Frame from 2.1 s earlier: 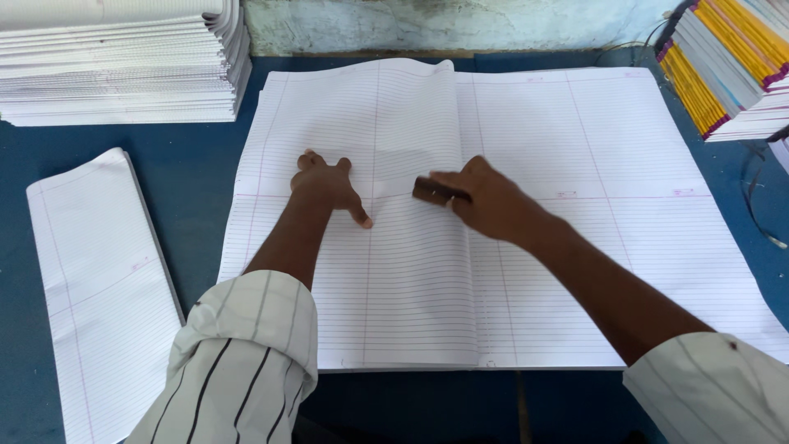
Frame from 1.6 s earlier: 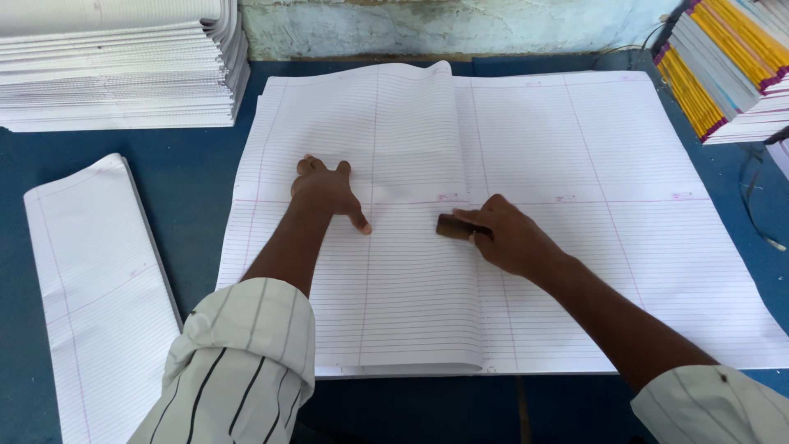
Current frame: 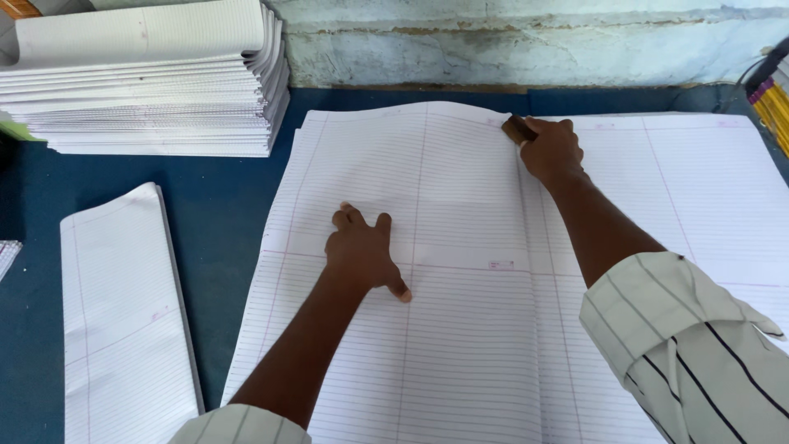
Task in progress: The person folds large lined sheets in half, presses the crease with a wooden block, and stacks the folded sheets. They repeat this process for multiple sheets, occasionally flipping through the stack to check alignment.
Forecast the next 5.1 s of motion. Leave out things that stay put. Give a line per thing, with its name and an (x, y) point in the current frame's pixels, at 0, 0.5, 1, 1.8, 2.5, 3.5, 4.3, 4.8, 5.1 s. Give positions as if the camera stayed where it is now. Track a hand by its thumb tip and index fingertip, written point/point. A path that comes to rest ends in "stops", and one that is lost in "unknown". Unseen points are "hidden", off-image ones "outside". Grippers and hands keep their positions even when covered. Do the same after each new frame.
flat wooden creasing block: (524, 134) (515, 126) (541, 215) outside outside outside outside outside outside
bunch of large lined sheets: (407, 266) (406, 265) (400, 263) (402, 252) (399, 256) (398, 247) (401, 246) (405, 249) (407, 252)
left hand: (405, 302)/(375, 223) (402, 303)/(375, 226) (403, 304)/(375, 218) (408, 286)/(368, 228) (407, 281)/(367, 228) (403, 279)/(365, 228) (407, 280)/(367, 233) stops
right hand: (522, 146)/(527, 120) (521, 139)/(525, 112) (516, 187)/(507, 158) (523, 289)/(498, 260) (548, 404)/(511, 382) (621, 342)/(591, 311) (728, 300)/(713, 267) (540, 258)/(557, 244) (513, 250)/(535, 249)

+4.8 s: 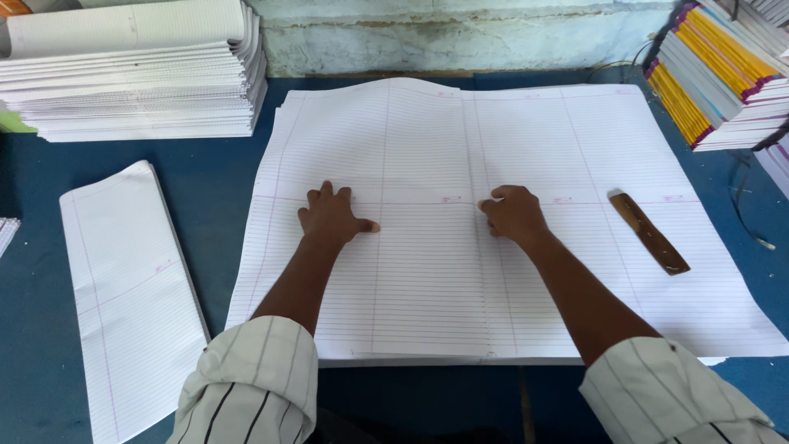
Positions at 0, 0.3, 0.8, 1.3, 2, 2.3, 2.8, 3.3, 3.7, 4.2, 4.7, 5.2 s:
bunch of large lined sheets: (374, 206) (375, 207) (410, 204) (467, 207) (505, 212) (506, 213) (504, 213) (496, 213) (485, 209) (477, 206) stops
left hand: (379, 232)/(345, 195) (379, 233)/(346, 198) (326, 207)/(308, 194) (352, 210)/(341, 206) (401, 214)/(395, 213) (408, 218)/(399, 218) (418, 215)/(412, 209) (420, 217)/(414, 208) (417, 218)/(415, 206) (414, 215)/(414, 206) (422, 212)/(417, 209) (420, 212)/(415, 209)
right hand: (481, 204)/(497, 195) (460, 198)/(480, 200) (495, 187)/(501, 196) (555, 185)/(568, 188) (548, 185)/(563, 169) (528, 200)/(555, 171) (531, 186)/(542, 170) (522, 210)/(537, 178) (492, 217)/(504, 184) (475, 221)/(487, 187) (472, 220)/(487, 185) (466, 227)/(485, 188)

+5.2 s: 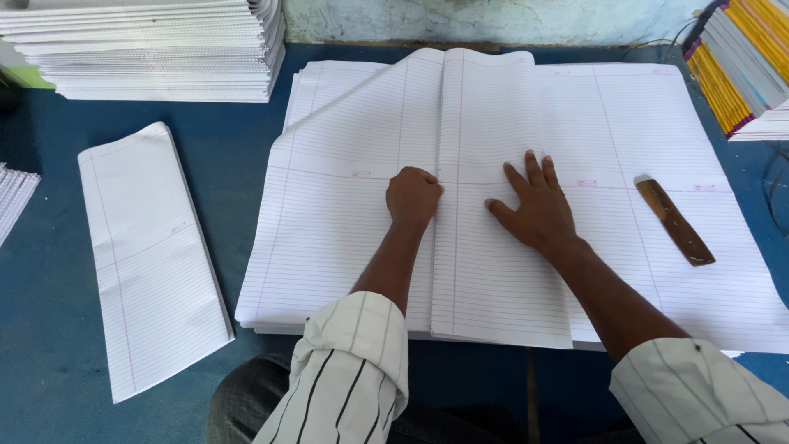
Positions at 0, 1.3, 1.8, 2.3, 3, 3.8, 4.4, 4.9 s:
flat wooden creasing block: (674, 222) (674, 222) (674, 222) (674, 222) (674, 222) (672, 220) (579, 160) (557, 188)
left hand: (440, 188)/(435, 185) (442, 192)/(435, 186) (443, 192)/(436, 186) (440, 191)/(434, 175) (458, 202)/(450, 170) (466, 223)/(451, 169) stops
right hand: (488, 205)/(510, 166) (484, 210)/(511, 168) (479, 216)/(506, 172) (481, 217)/(505, 172) (495, 209)/(506, 171) (666, 234)/(677, 211) (581, 175)/(568, 157) (554, 206)/(541, 181)

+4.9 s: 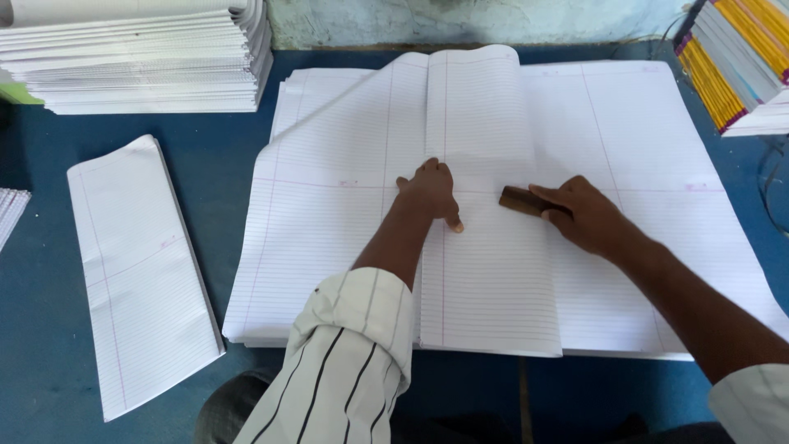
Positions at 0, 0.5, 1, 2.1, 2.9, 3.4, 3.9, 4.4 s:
flat wooden creasing block: (535, 203) (533, 175) (518, 139) (512, 77) (513, 102) (516, 137) (533, 172) (547, 209)
left hand: (457, 232)/(440, 171) (457, 235)/(439, 175) (454, 235)/(438, 181) (449, 241)/(431, 184) (448, 239)/(432, 180) (448, 232)/(431, 185) (454, 230)/(431, 172) unknown
right hand: (545, 214)/(531, 187) (542, 188)/(532, 162) (527, 152)/(520, 129) (517, 97)/(523, 75) (518, 121)/(516, 97) (523, 149)/(516, 127) (539, 183)/(528, 161) (555, 217)/(537, 196)

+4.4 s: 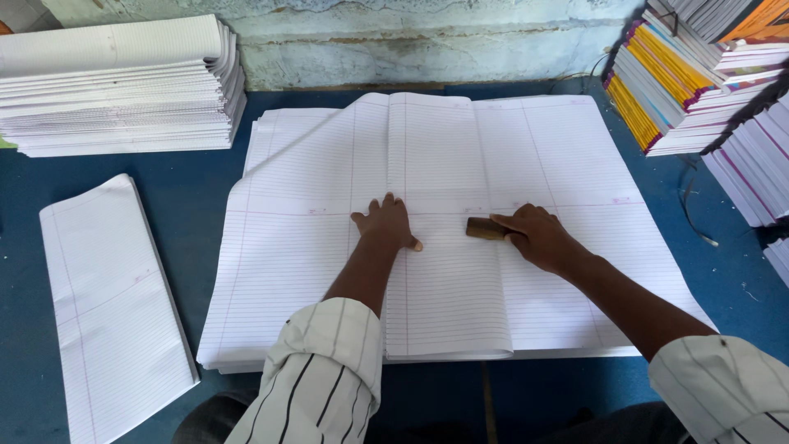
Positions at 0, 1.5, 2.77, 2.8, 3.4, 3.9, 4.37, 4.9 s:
flat wooden creasing block: (496, 229) (508, 252) (510, 240) (510, 240) (512, 241) (512, 244) (511, 245) (508, 267)
bunch of large lined sheets: (440, 215) (444, 216) (456, 203) stops
right hand: (508, 237)/(492, 219) (521, 263)/(508, 238) (522, 254)/(512, 227) (522, 254)/(513, 227) (524, 255)/(514, 230) (523, 258)/(514, 232) (523, 259)/(514, 234) (522, 278)/(506, 254)

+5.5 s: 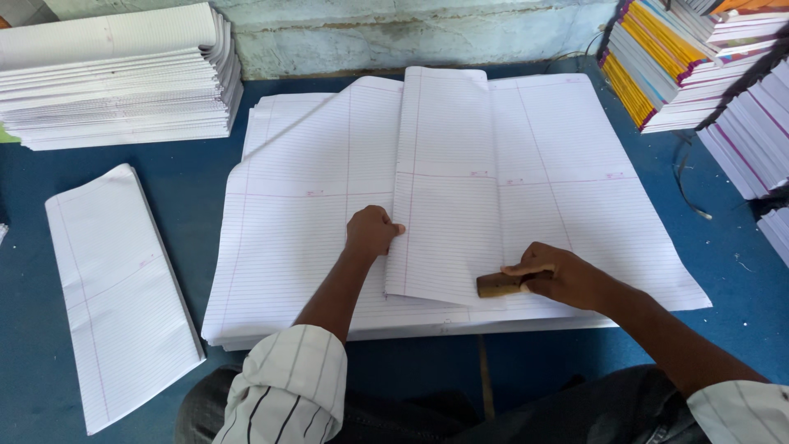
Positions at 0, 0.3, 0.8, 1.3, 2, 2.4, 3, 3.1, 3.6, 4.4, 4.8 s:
flat wooden creasing block: (508, 284) (509, 290) (547, 244) (695, 232) (681, 282) (673, 311) stops
left hand: (404, 228)/(388, 232) (405, 228)/(389, 233) (404, 229)/(388, 235) (402, 228)/(385, 235) (403, 228)/(387, 236) (403, 228)/(387, 236) (405, 229)/(389, 236) (405, 230)/(389, 234) (406, 230)/(395, 209) (427, 226)/(400, 202) (408, 215)/(394, 228)
right hand: (525, 290)/(500, 272) (526, 295)/(500, 281) (557, 252)/(541, 234) (703, 243)/(711, 223) (702, 272)/(702, 264) (708, 239)/(720, 221) (533, 225)/(543, 212) (512, 241)/(524, 226) (485, 239)/(493, 231) (476, 230)/(483, 220) (482, 226)/(482, 217)

